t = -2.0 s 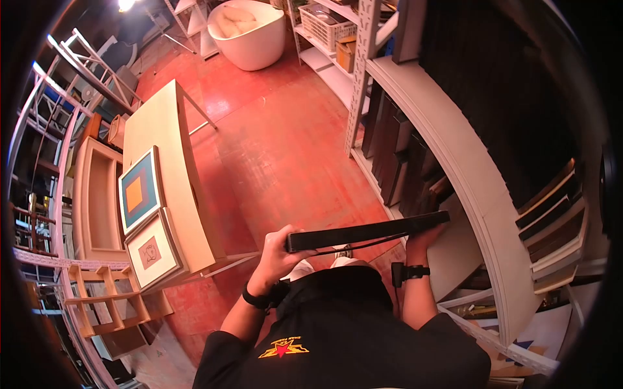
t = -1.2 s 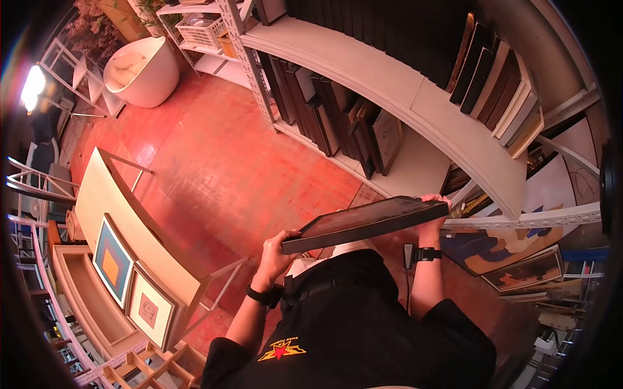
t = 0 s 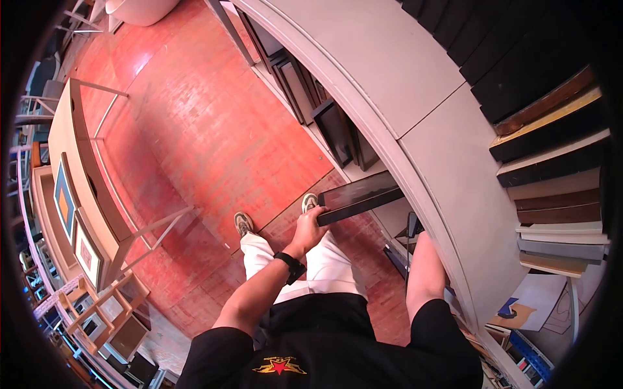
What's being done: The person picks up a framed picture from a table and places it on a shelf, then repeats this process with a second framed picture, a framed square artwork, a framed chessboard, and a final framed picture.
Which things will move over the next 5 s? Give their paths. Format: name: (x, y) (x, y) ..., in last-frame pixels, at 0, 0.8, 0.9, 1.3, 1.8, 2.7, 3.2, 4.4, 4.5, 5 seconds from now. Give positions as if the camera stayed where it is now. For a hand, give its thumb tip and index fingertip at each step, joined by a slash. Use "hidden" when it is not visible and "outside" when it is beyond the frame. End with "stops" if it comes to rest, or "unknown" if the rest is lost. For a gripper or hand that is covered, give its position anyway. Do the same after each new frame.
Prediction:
black framed picture: (364, 195) (364, 186) (371, 183) (377, 162) (360, 134) hidden hidden hidden hidden hidden
left hand: (327, 222)/(328, 209) (352, 221)/(353, 207) (363, 215)/(365, 199) (364, 183)/(361, 169) (239, 225)/(235, 221) (160, 276)/(160, 271) (142, 261)/(143, 256) (101, 211)/(105, 211) (95, 206)/(99, 206) (80, 206)/(78, 208)
right hand: (424, 194)/(430, 184) (377, 192)/(386, 185) (391, 185)/(400, 180) (402, 170)/(414, 164) (365, 137)/(375, 135) (186, 216)/(189, 204) (201, 189)/(207, 175) (142, 112)/(148, 105) (138, 108)/(144, 102) (109, 116)/(115, 109)

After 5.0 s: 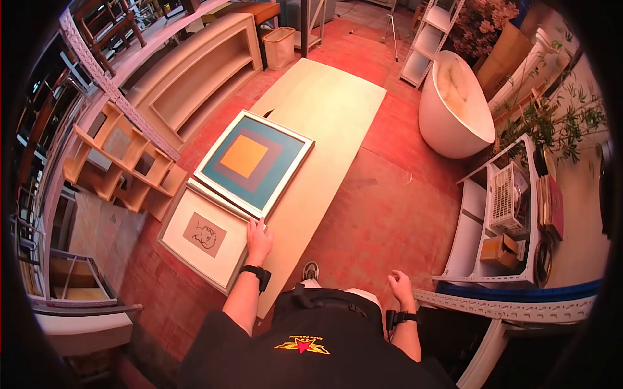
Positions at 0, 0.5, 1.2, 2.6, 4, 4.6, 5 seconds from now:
white-framed teal and orange square artwork: (251, 160) (251, 160) (251, 160) (249, 160) (252, 166) (264, 159) (272, 159)
left hand: (270, 230)/(262, 217) (276, 229)/(261, 216) (278, 228)/(260, 213) (269, 220)/(253, 207) unknown
right hand: (390, 276)/(394, 271) (390, 238)/(392, 234) (367, 191)/(367, 187) (297, 167)/(298, 156) (302, 145)/(304, 140) (319, 153)/(321, 148) (330, 160)/(332, 155)

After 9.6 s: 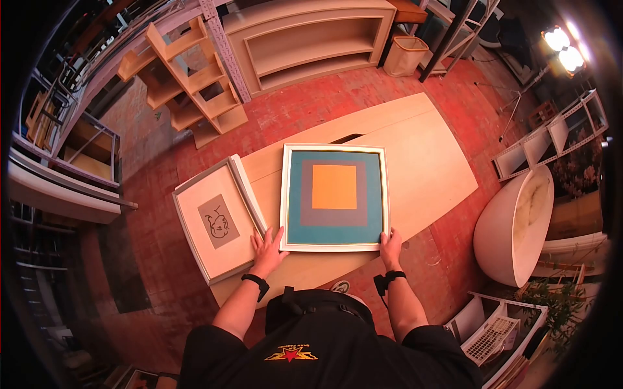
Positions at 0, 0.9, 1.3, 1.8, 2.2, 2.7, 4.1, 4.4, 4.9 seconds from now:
right hand: (383, 233)/(389, 228) (383, 233)/(389, 228) (382, 233)/(390, 228) (382, 233)/(390, 228) (382, 233)/(389, 228) (382, 233)/(390, 228) (359, 211)/(371, 202) (337, 200)/(349, 191) (384, 218)/(393, 224)

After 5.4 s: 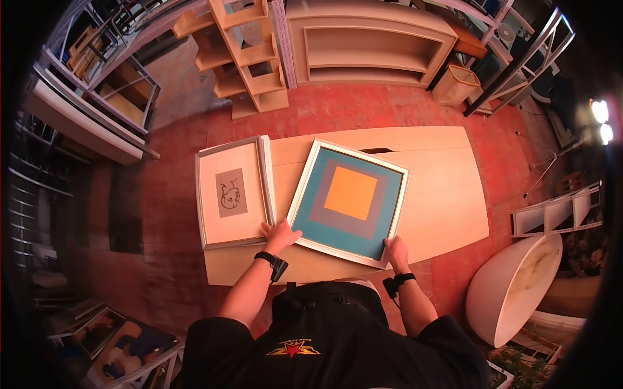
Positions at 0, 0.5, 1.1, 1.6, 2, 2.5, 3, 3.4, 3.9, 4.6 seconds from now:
left hand: (298, 234)/(283, 219) (303, 236)/(290, 233) (310, 221)/(295, 203) (304, 213)/(290, 199) (298, 213)/(287, 205) (300, 213)/(289, 205) (300, 213)/(296, 212) (298, 211)/(292, 208) stops

